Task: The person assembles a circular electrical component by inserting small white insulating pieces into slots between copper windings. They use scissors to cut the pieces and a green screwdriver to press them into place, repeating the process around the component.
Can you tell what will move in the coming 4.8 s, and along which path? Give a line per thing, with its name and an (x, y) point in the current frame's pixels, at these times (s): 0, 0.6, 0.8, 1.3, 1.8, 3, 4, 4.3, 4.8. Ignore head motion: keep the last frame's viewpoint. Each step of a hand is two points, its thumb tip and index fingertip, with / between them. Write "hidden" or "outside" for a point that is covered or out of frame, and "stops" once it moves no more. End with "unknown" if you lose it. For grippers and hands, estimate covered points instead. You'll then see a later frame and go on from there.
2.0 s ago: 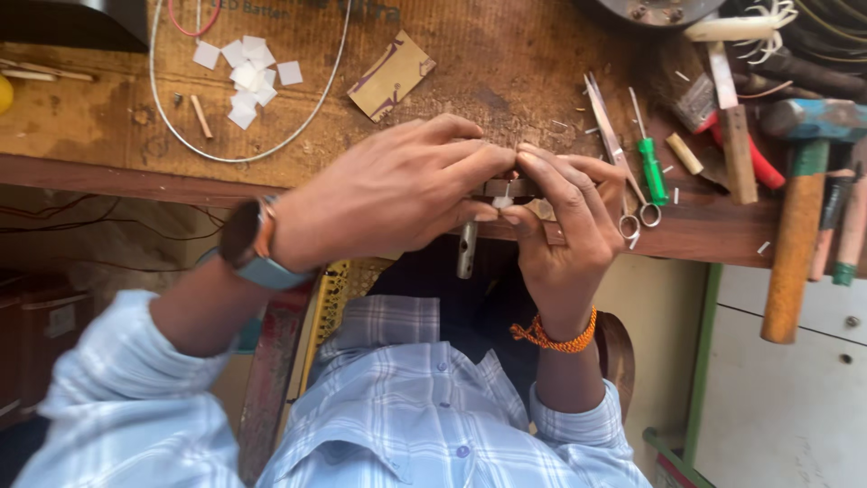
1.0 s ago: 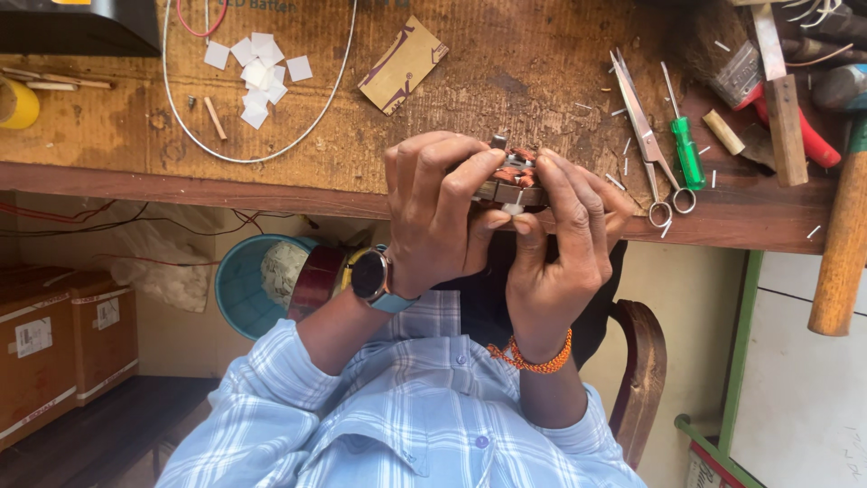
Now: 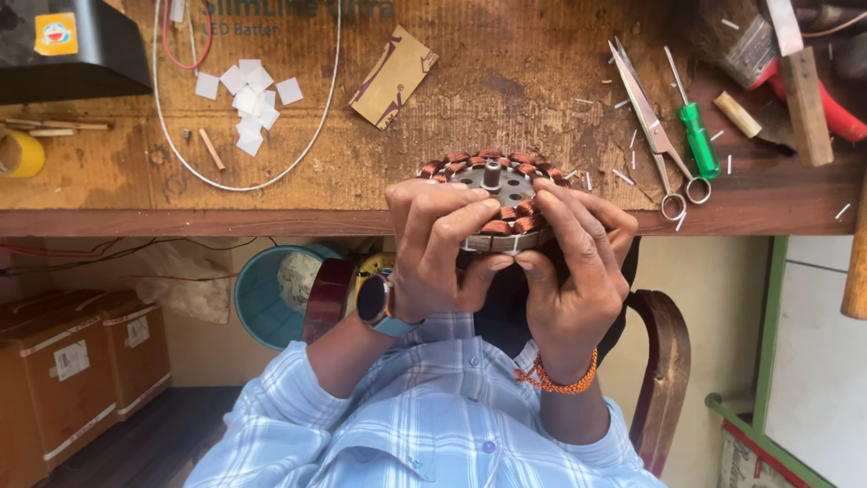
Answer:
copper-wound circular stator with shaft: (492, 198) (504, 186) (513, 182) (532, 96) (515, 114) (520, 78) (531, 82) stops
green screwdriver: (694, 126) (694, 126) (694, 126) (694, 126) (749, 210) (727, 162) (692, 114) (695, 105) (693, 124)
small white insulating piece: (516, 244) (538, 224) (534, 215) hidden hidden hidden hidden hidden hidden
left hand: (518, 261)/(492, 202) (538, 237)/(508, 188) (533, 228)/(503, 181) (563, 155)/(543, 96) (510, 179)/(521, 100) (528, 149)/(528, 30) (528, 150)/(544, 30) (530, 152)/(551, 27) (537, 140)/(576, 74)
right hand: (509, 251)/(545, 197) (537, 222)/(554, 182) (530, 214)/(552, 171) (732, 133)/(768, 111) (780, 235)/(804, 199) (666, 155)/(767, 100) (671, 117)/(692, 80) (666, 98)/(686, 76) (618, 114)/(663, 66)

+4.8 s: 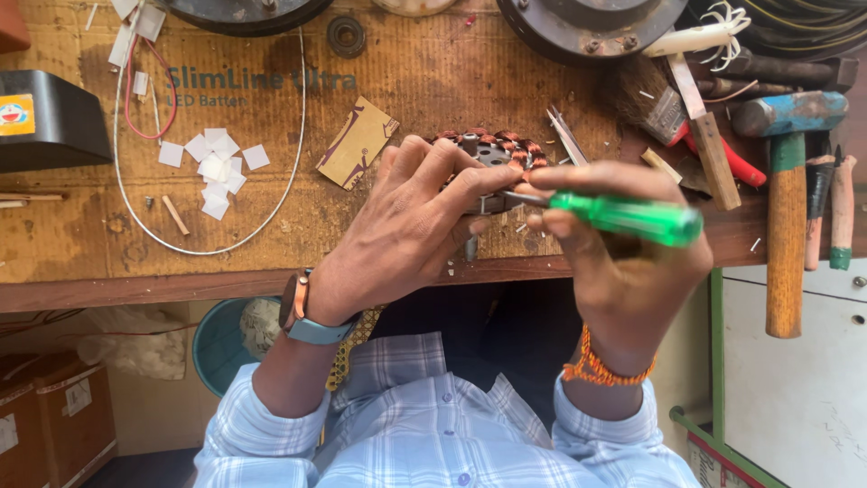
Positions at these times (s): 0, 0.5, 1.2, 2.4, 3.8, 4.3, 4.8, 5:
copper-wound circular stator with shaft: (481, 168) (474, 184) (476, 202) (478, 212) (467, 217) (470, 239) (448, 238) (449, 243)
green screwdriver: (610, 213) (665, 237) (642, 265) (659, 139) stops
left hand: (489, 215)/(516, 166) (475, 243)/(480, 183) (445, 219)/(487, 191) (476, 237)/(507, 186) (437, 260)/(461, 202) (477, 273)/(486, 199) (201, 226)/(182, 213) (223, 233)/(197, 228)
right hand: (550, 210)/(582, 169) (642, 243)/(653, 215) (618, 279)/(633, 251) (505, 244)/(495, 233) (477, 242)/(468, 252) (520, 250)/(494, 251) (525, 250)/(495, 248) (537, 263)/(515, 259)

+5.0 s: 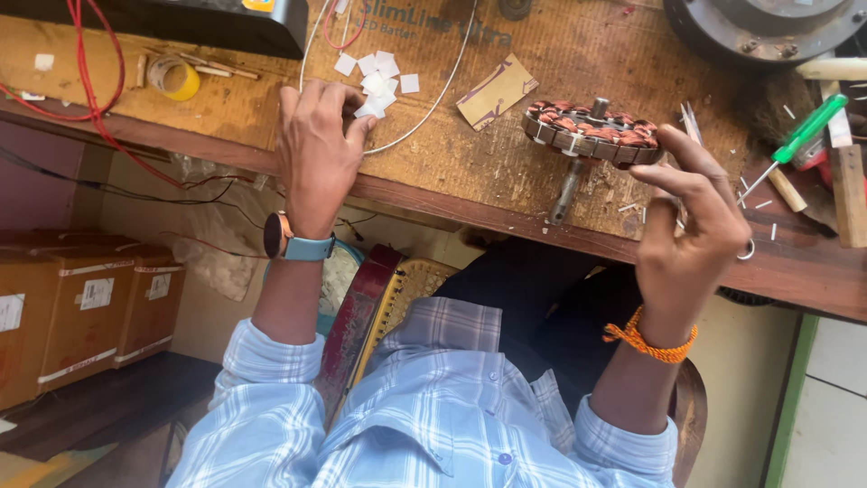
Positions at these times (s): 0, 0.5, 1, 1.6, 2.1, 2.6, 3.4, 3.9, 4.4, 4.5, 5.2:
steel scissors: (692, 127) (718, 193) (727, 229) (607, 291) (580, 284) (587, 276) (571, 289) (575, 290) (611, 286) (674, 268) (743, 208)
small white insulating piece: (366, 110) (360, 100) (419, 127) (605, 232) (593, 229) (593, 213) (589, 222) (592, 227) (587, 210) (585, 204) (574, 245)
left hand: (371, 120)/(354, 107) (366, 106)/(351, 82) (418, 124)/(418, 113) (603, 224)/(606, 212) (592, 219)/(590, 213) (588, 205)/(587, 200) (578, 213)/(581, 208) (583, 218)/(587, 213) (579, 204)/(587, 196) (571, 202)/(587, 187) (558, 241)/(561, 237)
right hand: (661, 188)/(644, 172) (722, 256)/(758, 230) (707, 308)/(753, 268) (554, 364)/(555, 294) (540, 369)/(536, 309) (541, 357)/(537, 313) (529, 379)/(524, 306) (529, 375)/(527, 305) (565, 346)/(566, 298) (624, 330)/(630, 281) (594, 270)/(606, 235)

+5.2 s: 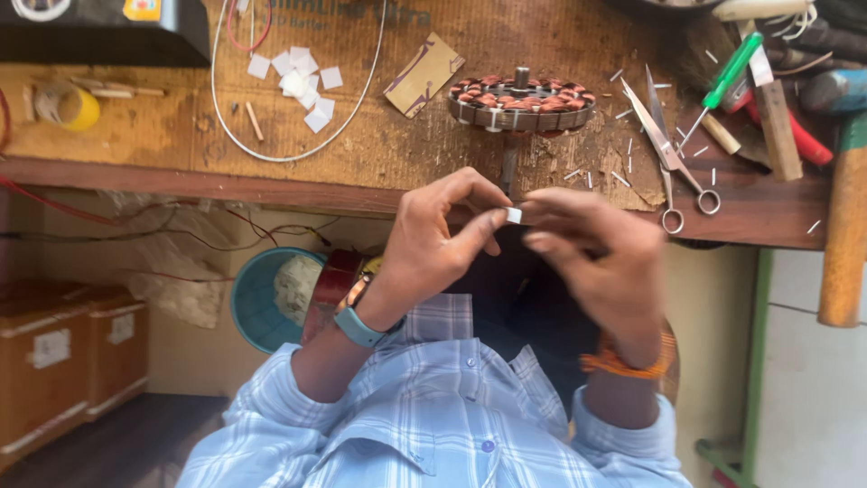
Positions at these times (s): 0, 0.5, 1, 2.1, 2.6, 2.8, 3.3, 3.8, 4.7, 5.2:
small white insulating piece: (513, 216) (521, 234) (527, 222) (531, 203) (498, 202) (508, 225) (515, 224) (509, 202) (505, 257) (483, 243)
left hand: (498, 213)/(501, 209) (509, 232)/(515, 227) (518, 224)/(520, 222) (524, 211)/(532, 190) (491, 201)/(495, 190) (496, 225)/(499, 215) (508, 222)/(505, 222) (499, 202)/(500, 200) (493, 277)/(509, 240) (472, 247)/(472, 241)
right hand: (537, 236)/(543, 201) (524, 233)/(540, 230) (531, 225)/(549, 218) (548, 205)/(558, 189) (507, 204)/(517, 194) (506, 225)/(521, 221) (519, 227)/(538, 216) (519, 201)/(521, 190) (523, 249)/(521, 243) (491, 235)/(487, 240)

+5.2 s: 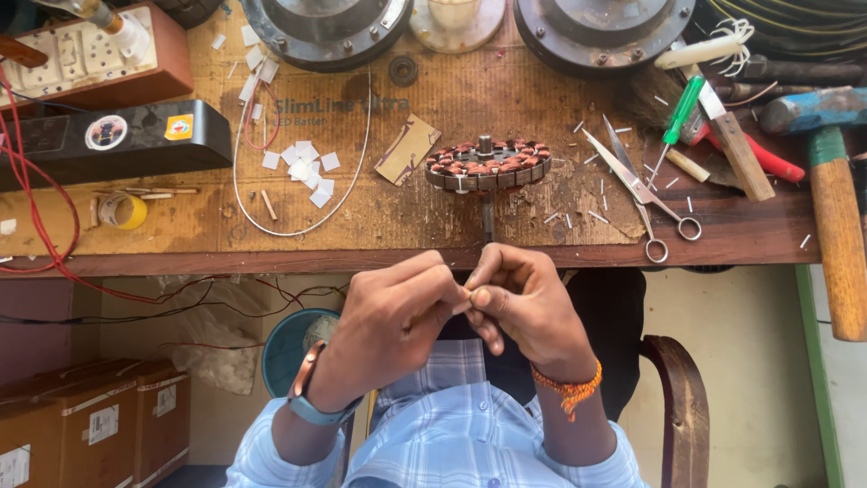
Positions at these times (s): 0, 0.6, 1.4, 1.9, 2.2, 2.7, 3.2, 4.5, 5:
copper-wound circular stator with shaft: (488, 165) (496, 174) (491, 165) (494, 155) (484, 148) (480, 148) (482, 164) (486, 169) (504, 174)
small white insulating piece: (470, 297) (609, 263) (510, 199) (512, 187) (500, 171) (481, 170) (478, 195) (541, 189) (538, 181)
left hand: (457, 302)/(456, 297) (498, 215)/(514, 146) (502, 182)/(508, 128) (503, 170)/(524, 127) (487, 164)/(487, 103) (458, 182)/(458, 143) (420, 212)/(460, 159) (496, 183)/(504, 145) (512, 192)/(511, 155)
right hand: (477, 289)/(477, 293) (616, 272)/(610, 261) (510, 196)/(520, 198) (513, 191)/(528, 184) (503, 172)/(514, 165) (481, 171)/(497, 168) (478, 198)/(496, 196) (543, 188)/(557, 184) (543, 179)/(556, 173)

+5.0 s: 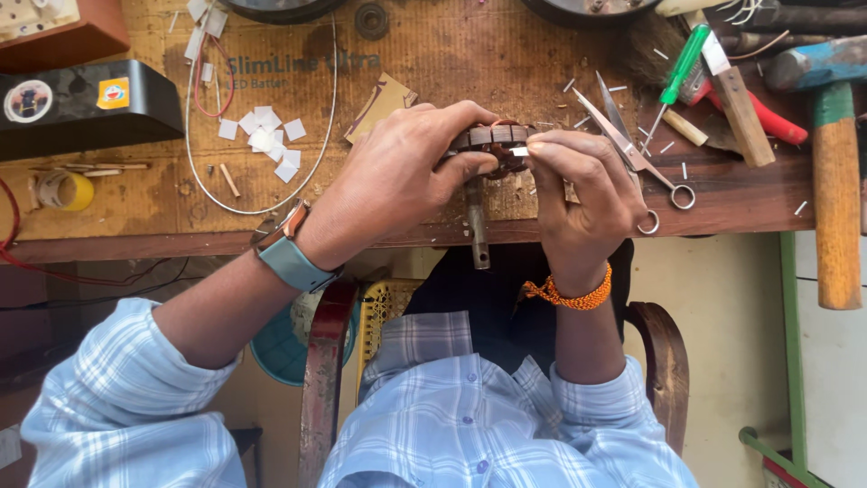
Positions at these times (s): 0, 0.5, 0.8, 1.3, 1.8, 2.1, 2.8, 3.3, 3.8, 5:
copper-wound circular stator with shaft: (481, 144) (489, 140) (490, 140) (496, 137) (509, 141) (513, 140) (506, 134) (475, 184) (473, 195) (463, 214)
small white insulating piece: (519, 152) (518, 149) (523, 146) (516, 140) (530, 146) (532, 144) (501, 176) (481, 197) hidden (453, 251)
left hand: (491, 164)/(490, 122) (504, 161)/(497, 121) (508, 162)/(498, 122) (510, 154)/(492, 127) (529, 160)/(505, 134) (532, 163)/(510, 130) (512, 151)/(496, 122) (461, 214)/(494, 164) (479, 236)/(487, 175) (468, 278)/(503, 215)
right hand: (524, 149)/(538, 142) (535, 150)/(537, 142) (533, 146)/(539, 134) (531, 144)/(534, 135) (544, 153)/(545, 143) (547, 157)/(542, 147) (539, 146)/(528, 129) (488, 200)/(512, 166) (545, 209)/(563, 145) (597, 253)/(593, 208)

